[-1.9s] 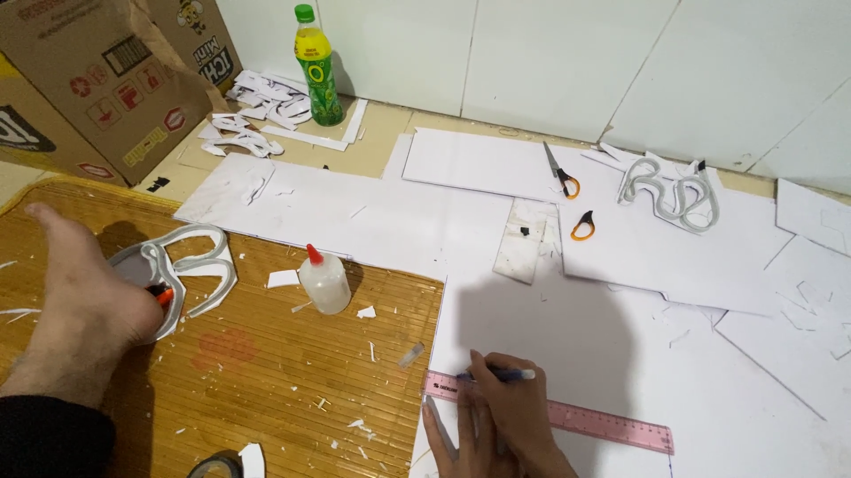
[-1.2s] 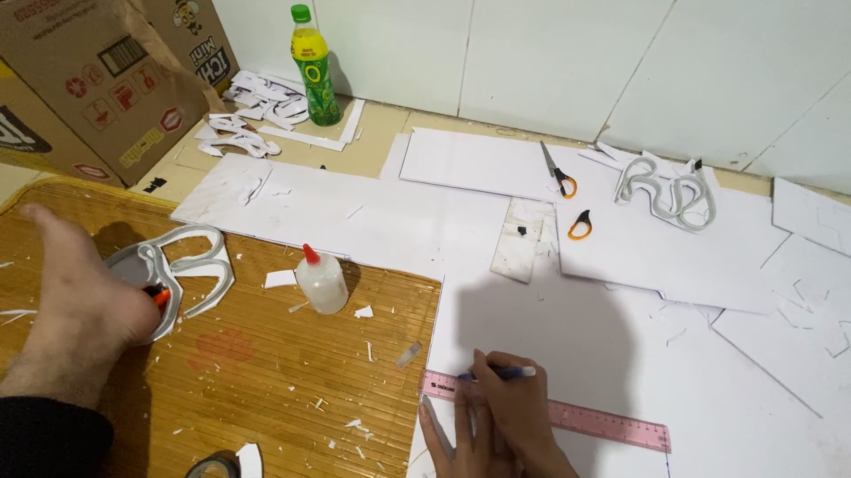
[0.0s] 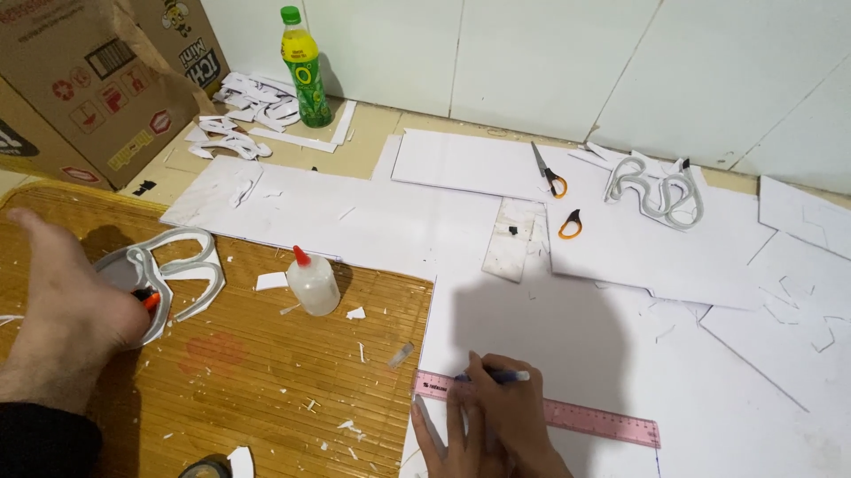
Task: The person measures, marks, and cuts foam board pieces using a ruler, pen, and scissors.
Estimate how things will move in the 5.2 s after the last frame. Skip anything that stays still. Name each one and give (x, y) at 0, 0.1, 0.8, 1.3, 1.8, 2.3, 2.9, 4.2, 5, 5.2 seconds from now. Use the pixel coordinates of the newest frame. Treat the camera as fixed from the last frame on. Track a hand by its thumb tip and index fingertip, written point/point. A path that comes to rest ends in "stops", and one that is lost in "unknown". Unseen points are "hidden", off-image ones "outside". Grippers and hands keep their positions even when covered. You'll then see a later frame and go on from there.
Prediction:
blue ballpoint pen: (492, 376) (494, 375) (503, 378) (506, 382) (513, 382) (511, 382) (517, 384) (528, 384) (538, 384) (539, 384)
left hand: (503, 431)/(493, 397) (506, 433)/(496, 396) (522, 444)/(505, 403) (524, 449)/(511, 409) (522, 453)/(512, 408) (526, 449)/(513, 408) (523, 451)/(513, 406) (516, 456)/(513, 407) stops
right hand: (474, 364)/(471, 377) (476, 365)/(473, 381) (485, 366)/(483, 380) (487, 369)/(482, 381) (490, 369)/(483, 383) (490, 368)/(485, 382) (494, 369)/(490, 385) (507, 370)/(501, 389) (519, 372)/(513, 391) (518, 369)/(512, 389)

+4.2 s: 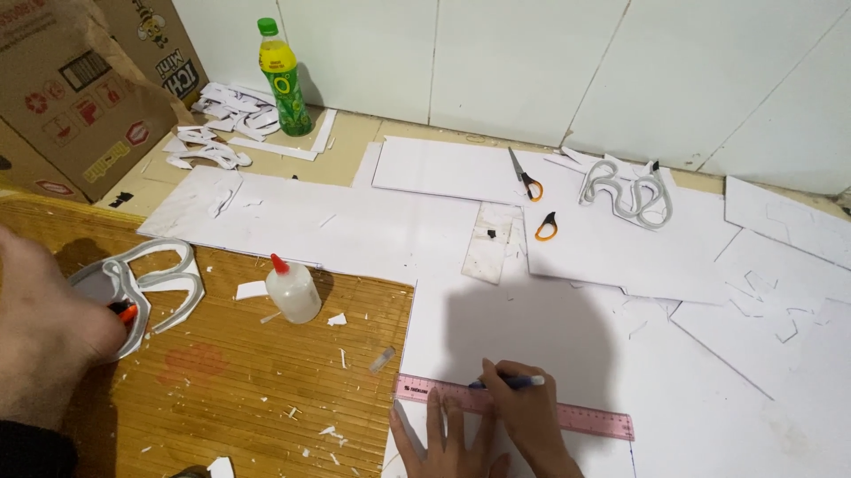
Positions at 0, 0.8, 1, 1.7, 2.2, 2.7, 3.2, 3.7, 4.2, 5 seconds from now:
blue ballpoint pen: (508, 382) (517, 382) (518, 382) (527, 382) (532, 383) (539, 385) (543, 385) (550, 385) (558, 386) (563, 387)
right hand: (487, 369)/(482, 388) (499, 371)/(493, 390) (498, 368)/(492, 388) (506, 370)/(499, 388) (512, 371)/(505, 390) (518, 372)/(512, 391) (522, 372)/(516, 391) (531, 373)/(524, 394) (538, 374)/(532, 393) (543, 375)/(539, 395)

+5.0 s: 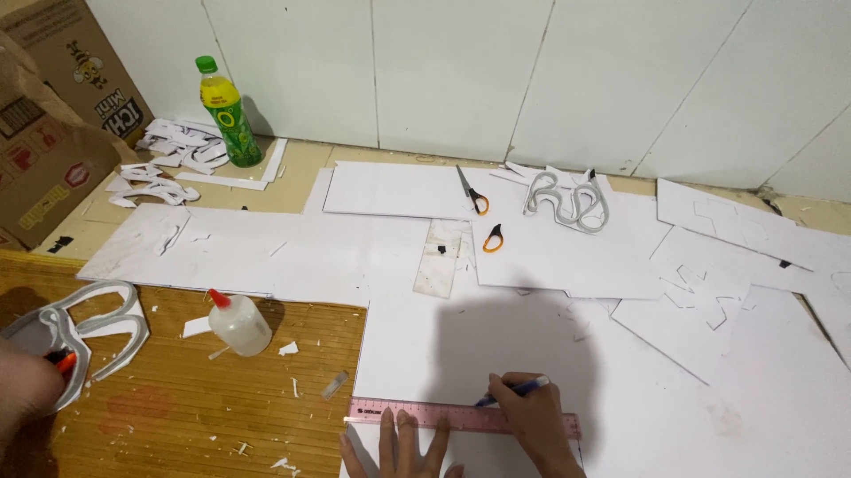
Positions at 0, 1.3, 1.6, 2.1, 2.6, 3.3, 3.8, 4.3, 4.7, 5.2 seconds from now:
blue ballpoint pen: (513, 392) (522, 391) (527, 389) (525, 392) (531, 389) (536, 389) (539, 390) stops
left hand: (460, 463)/(445, 422) (459, 464)/(444, 421) (458, 461)/(442, 421) (449, 461)/(438, 419) (452, 458)/(440, 418) (452, 458)/(441, 418) (455, 460)/(442, 419) (456, 458)/(443, 417) (455, 458)/(443, 417) (434, 423)/(409, 418)
right hand: (494, 381)/(492, 402) (506, 382)/(501, 401) (511, 383)/(507, 405) (507, 383)/(504, 406) (512, 382)/(510, 399) (516, 384)/(513, 399) (519, 383)/(517, 399) stops

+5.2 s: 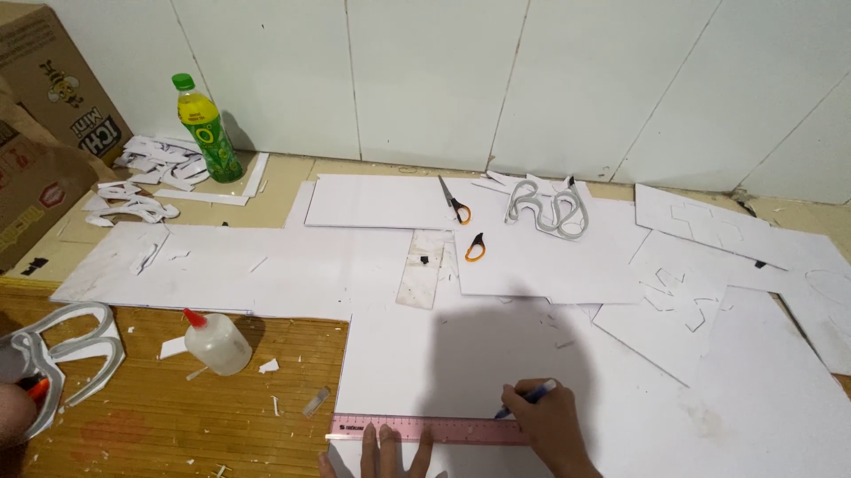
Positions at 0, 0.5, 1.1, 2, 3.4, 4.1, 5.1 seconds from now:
blue ballpoint pen: (527, 401) (525, 400) (538, 400) (540, 401) (550, 399) (554, 400) (561, 400)
left hand: (423, 435)/(397, 430) (422, 438)/(403, 432) (417, 436)/(396, 429) (395, 444)/(422, 425) (426, 459)/(425, 427) (427, 462)/(421, 430) (398, 447)/(415, 431)
right hand: (507, 393)/(506, 412) (507, 395)/(506, 413) (517, 394)/(523, 403) (518, 395)/(521, 408) (530, 393)/(531, 407) (532, 395)/(533, 412) (541, 391)/(540, 413)

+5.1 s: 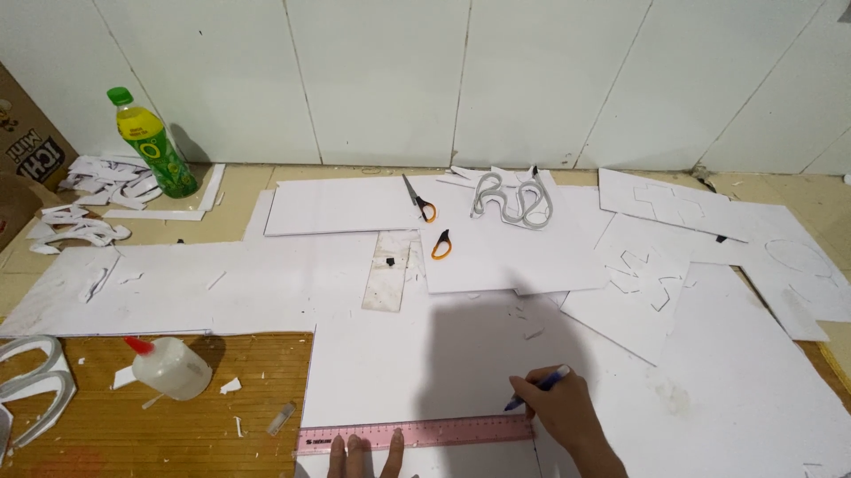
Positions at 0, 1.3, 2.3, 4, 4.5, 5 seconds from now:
pink plastic ruler: (416, 433) (416, 432) (414, 433) hidden hidden outside
blue ballpoint pen: (537, 389) (546, 388) (553, 389) (594, 401) (618, 436) (608, 458)
right hand: (516, 382)/(518, 404) (526, 385)/(528, 400) (536, 386)/(539, 394) (580, 373)/(590, 405) (606, 438)/(598, 441) (585, 473)/(586, 468)

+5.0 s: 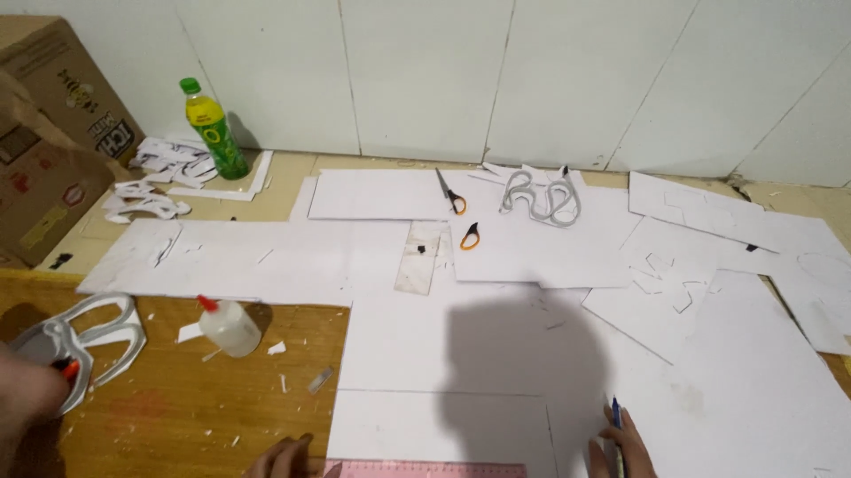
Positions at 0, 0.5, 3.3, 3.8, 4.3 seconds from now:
pink plastic ruler: (425, 470) (426, 445) (338, 413) stops
blue ballpoint pen: (618, 436) (624, 450) outside stops
right hand: (595, 450)/(596, 446) (582, 463)/(603, 418) unknown

